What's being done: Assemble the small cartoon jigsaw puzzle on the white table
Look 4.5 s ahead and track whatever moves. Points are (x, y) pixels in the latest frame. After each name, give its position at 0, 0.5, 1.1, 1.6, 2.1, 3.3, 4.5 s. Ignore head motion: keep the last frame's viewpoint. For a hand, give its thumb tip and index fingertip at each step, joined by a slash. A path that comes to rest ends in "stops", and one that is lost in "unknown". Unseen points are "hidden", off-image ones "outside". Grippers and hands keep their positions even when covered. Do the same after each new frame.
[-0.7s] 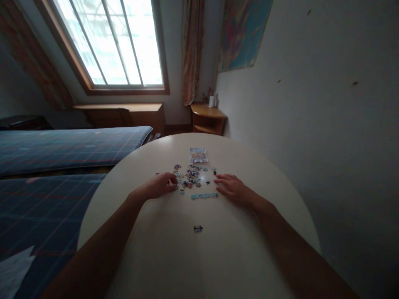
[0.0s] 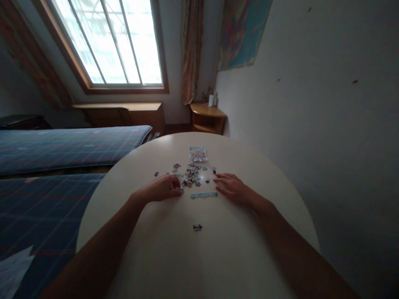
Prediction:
light blue jigsaw piece: (182, 191) (187, 196) (192, 208) (190, 207) (195, 208) stops
blue and purple jigsaw piece: (170, 188) (170, 188) (170, 188) (170, 188) (170, 188) (169, 189) (179, 188)
left hand: (180, 193)/(178, 190) (184, 196)/(183, 197) (192, 203)/(195, 204) (186, 206)/(183, 201) (166, 179)/(165, 174) (165, 190)/(165, 186) (180, 188)/(178, 190)
right hand: (216, 188)/(212, 181) (216, 187)/(212, 181) (203, 200)/(203, 199) (194, 210)/(190, 209) (202, 202)/(197, 198) (226, 180)/(219, 177) (218, 179)/(215, 175)

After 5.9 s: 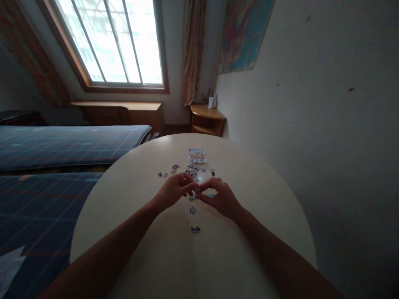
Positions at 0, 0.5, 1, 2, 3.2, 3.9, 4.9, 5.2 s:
blue and purple jigsaw piece: (197, 189) (198, 188) (199, 185) (219, 210) stops
left hand: (201, 185)/(193, 186) (198, 185)/(196, 185) (198, 190)/(196, 186) (197, 207)/(201, 199) (180, 189)/(185, 187) (181, 188)/(184, 187) (189, 187)/(194, 180) (190, 188)/(195, 181)
right hand: (196, 196)/(199, 191) (198, 194)/(199, 189) (202, 190)/(198, 184) (221, 211)/(218, 208) (216, 186)/(210, 182) (208, 182)/(203, 172) (205, 175)/(201, 168) (206, 175)/(206, 173)

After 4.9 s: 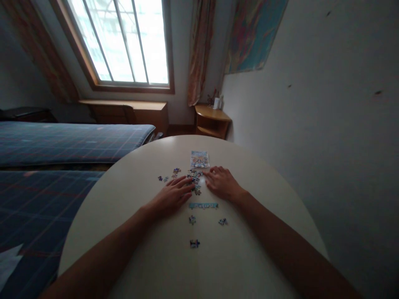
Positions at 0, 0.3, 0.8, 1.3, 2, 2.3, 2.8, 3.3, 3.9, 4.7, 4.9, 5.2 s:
small blue patterned jigsaw piece: hidden hidden hidden (207, 182) (206, 187) (204, 190) (192, 207) (193, 206) (192, 208) hidden hidden hidden
left hand: (190, 193)/(196, 186) (191, 195)/(196, 186) (190, 195)/(195, 187) (190, 195)/(195, 188) (189, 215)/(193, 184) (187, 217)/(193, 185) (186, 210)/(192, 185) (189, 209)/(194, 188) stops
right hand: (207, 181)/(203, 172) (208, 181)/(208, 178) (207, 183)/(200, 178) (210, 183)/(209, 183) (209, 188)/(209, 187) (206, 192)/(204, 192) (194, 209)/(193, 209) (196, 212)/(192, 205) (195, 210)/(193, 205) (195, 226)/(195, 217) (196, 223)/(195, 218) (195, 218)/(194, 216)

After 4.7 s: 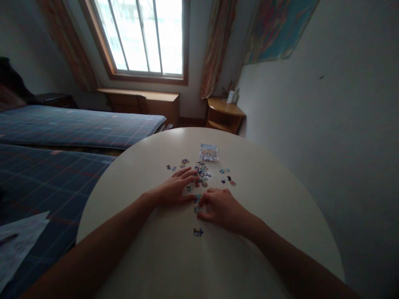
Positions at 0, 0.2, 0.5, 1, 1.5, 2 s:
right hand: (199, 216)/(199, 208) (200, 213)/(199, 209) (199, 209)/(199, 207) stops

